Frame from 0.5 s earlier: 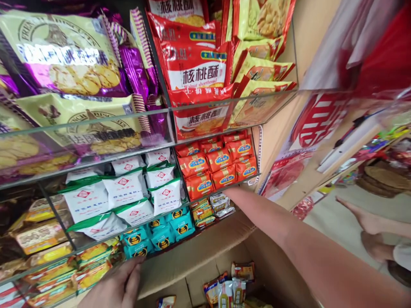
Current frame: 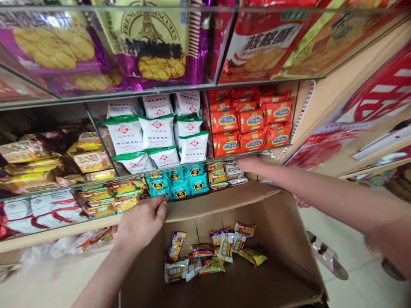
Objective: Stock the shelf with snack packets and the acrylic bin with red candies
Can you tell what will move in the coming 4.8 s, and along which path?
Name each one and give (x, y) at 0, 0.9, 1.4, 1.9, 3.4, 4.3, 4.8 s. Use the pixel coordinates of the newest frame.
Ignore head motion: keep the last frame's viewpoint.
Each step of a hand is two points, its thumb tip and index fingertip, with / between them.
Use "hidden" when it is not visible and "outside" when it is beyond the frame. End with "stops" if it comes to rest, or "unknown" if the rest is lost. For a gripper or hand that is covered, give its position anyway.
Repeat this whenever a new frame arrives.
orange and blue snack packet: (176, 246) (178, 257) (224, 271) (234, 216) hidden hidden hidden
left hand: (166, 201)/(167, 201) (163, 199)/(165, 198) (209, 244)/(211, 224) (224, 236)/(211, 211) (169, 196)/(167, 195) (170, 196)/(167, 196) (174, 198)/(168, 196)
right hand: (234, 162)/(237, 164) (187, 260)/(182, 249) (233, 275)/(217, 240) (240, 236)/(239, 217) unknown

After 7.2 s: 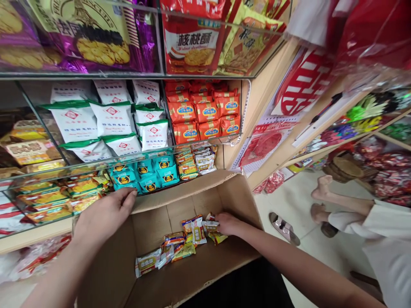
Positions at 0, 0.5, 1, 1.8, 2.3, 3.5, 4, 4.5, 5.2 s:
orange and blue snack packet: (174, 237) (174, 237) (173, 240) (189, 235) (200, 235) (208, 156) hidden hidden hidden
orange and blue snack packet: (175, 242) (175, 242) (175, 242) (175, 242) (175, 242) (175, 242) (175, 242) (175, 242) (179, 252)
white and gold snack packet: (211, 225) (214, 222) (222, 224) stops
left hand: (136, 191)/(132, 192) (139, 193)/(135, 192) (135, 198)/(133, 199) (187, 244)/(177, 221) (192, 244)/(188, 220) (141, 191)/(138, 192) (136, 189)/(138, 189) (135, 189)/(137, 190) (139, 192)/(140, 194)
right hand: (218, 229)/(215, 226) (221, 220)/(219, 220) (181, 252)/(178, 242) (207, 243)/(197, 225) (211, 243)/(204, 228) (213, 161)/(211, 156) unknown

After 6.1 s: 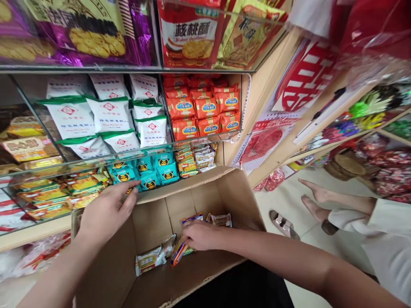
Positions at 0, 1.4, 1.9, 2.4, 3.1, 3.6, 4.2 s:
yellow and green snack packet: (189, 250) (189, 250) (189, 250) (189, 250) (183, 251) (197, 243) (204, 159)
left hand: (135, 194)/(140, 186) (140, 186)/(139, 188) (137, 184)/(137, 186) (138, 182)/(136, 187) (143, 189)/(140, 192) stops
right hand: (189, 240)/(189, 245) (206, 151)/(206, 149) (196, 145)/(198, 147) (194, 147)/(197, 148) (185, 261)/(188, 257) (200, 238)/(198, 242) (210, 170)/(205, 160)

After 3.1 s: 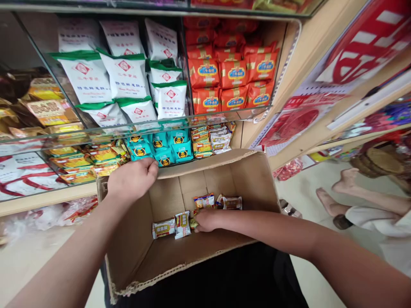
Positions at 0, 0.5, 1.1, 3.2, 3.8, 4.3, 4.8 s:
yellow and green snack packet: (194, 223) (207, 218) (222, 137) hidden hidden hidden hidden
right hand: (196, 232)/(199, 229) (212, 214)/(209, 218) (228, 148)/(223, 137) unknown

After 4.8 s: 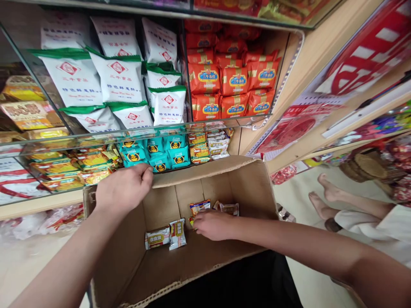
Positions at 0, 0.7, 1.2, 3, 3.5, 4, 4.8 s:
yellow and green snack packet: (194, 220) (190, 219) (197, 215) (200, 143) hidden hidden hidden
yellow snack packet: (225, 223) (225, 223) (225, 223) (225, 223) (221, 212) (215, 197) (221, 202)
left hand: (154, 169)/(150, 173) (148, 181)/(150, 170) (200, 224)/(191, 193) (131, 169)/(133, 171) (133, 170)/(134, 171) (142, 173)/(144, 162) (213, 228)/(225, 218)
right hand: (198, 232)/(199, 232) (206, 229)/(202, 229) (211, 237)/(203, 211) (205, 151)/(207, 144) unknown

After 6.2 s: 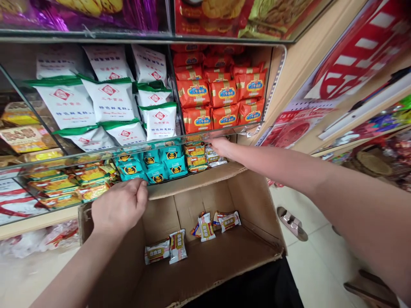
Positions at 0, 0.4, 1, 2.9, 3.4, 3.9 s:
white and gold snack packet: (206, 228) (206, 228) (206, 228) (217, 144) hidden hidden
right hand: (200, 138)/(202, 137) (197, 136)/(199, 137) (194, 145)/(200, 144) (221, 151)/(223, 145) (209, 136)/(209, 136) unknown

